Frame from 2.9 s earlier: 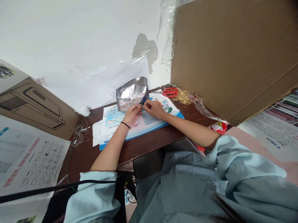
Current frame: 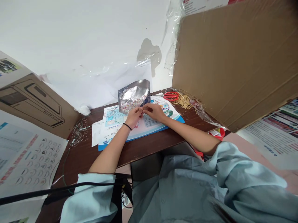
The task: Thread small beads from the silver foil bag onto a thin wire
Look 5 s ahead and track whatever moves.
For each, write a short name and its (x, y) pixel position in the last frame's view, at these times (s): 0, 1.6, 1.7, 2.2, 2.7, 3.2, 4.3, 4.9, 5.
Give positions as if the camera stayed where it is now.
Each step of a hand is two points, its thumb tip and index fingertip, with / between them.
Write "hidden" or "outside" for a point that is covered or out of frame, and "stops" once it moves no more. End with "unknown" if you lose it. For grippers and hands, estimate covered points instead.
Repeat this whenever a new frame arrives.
thin beading wire: (142, 110) (132, 103) (138, 106) (142, 111) (140, 112) (141, 111) (145, 108) stops
right hand: (143, 111)/(142, 110) (158, 100)/(157, 101) (156, 106)/(155, 107) (144, 113)/(143, 111) (145, 112)/(145, 112) (146, 112)/(144, 112) (148, 107)/(146, 109) stops

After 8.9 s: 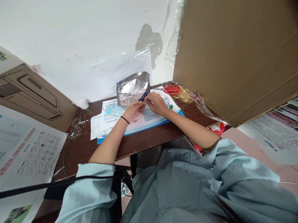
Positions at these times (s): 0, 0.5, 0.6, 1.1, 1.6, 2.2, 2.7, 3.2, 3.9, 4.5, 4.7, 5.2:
thin beading wire: (144, 103) (143, 103) (143, 103) (142, 103) (140, 102) (135, 103) (128, 103) (129, 101) (140, 104) stops
left hand: (144, 102)/(143, 105) (144, 102)/(143, 105) (144, 102)/(143, 105) (144, 101)/(143, 105) (134, 97)/(133, 101) (116, 97)/(117, 99) (99, 103)/(99, 103) unknown
right hand: (147, 100)/(146, 104) (145, 102)/(144, 105) (144, 102)/(144, 105) (145, 103)/(143, 103) (146, 100)/(146, 102) (150, 101)/(150, 101) (154, 99)/(153, 100) (158, 98)/(156, 98) (143, 106)/(142, 106) (145, 103)/(146, 106) (144, 104)/(145, 107) (144, 105)/(145, 107)

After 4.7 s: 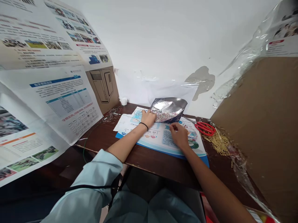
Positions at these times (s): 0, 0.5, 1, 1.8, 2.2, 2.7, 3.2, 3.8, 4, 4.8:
left hand: (154, 119)/(154, 121) (155, 119)/(155, 121) (156, 116)/(156, 118) (167, 122)/(165, 122) (168, 123)/(166, 122) (169, 124)/(168, 123) stops

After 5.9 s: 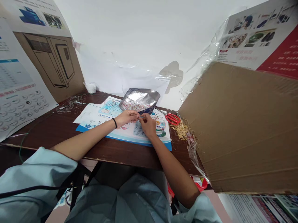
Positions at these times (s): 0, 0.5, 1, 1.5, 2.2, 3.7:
thin beading wire: (140, 116) (139, 116) (139, 116) (139, 115) (133, 107) (142, 115)
left hand: (140, 116)/(140, 117) (141, 116)/(139, 117) (141, 117)/(137, 119) (129, 105)/(127, 104) (109, 98)/(107, 96) (126, 110)/(125, 111)
right hand: (140, 118)/(140, 117) (140, 118)/(140, 118) (140, 118)/(139, 118) (142, 118)/(141, 119) (159, 111)/(157, 112) (145, 118)/(143, 119)

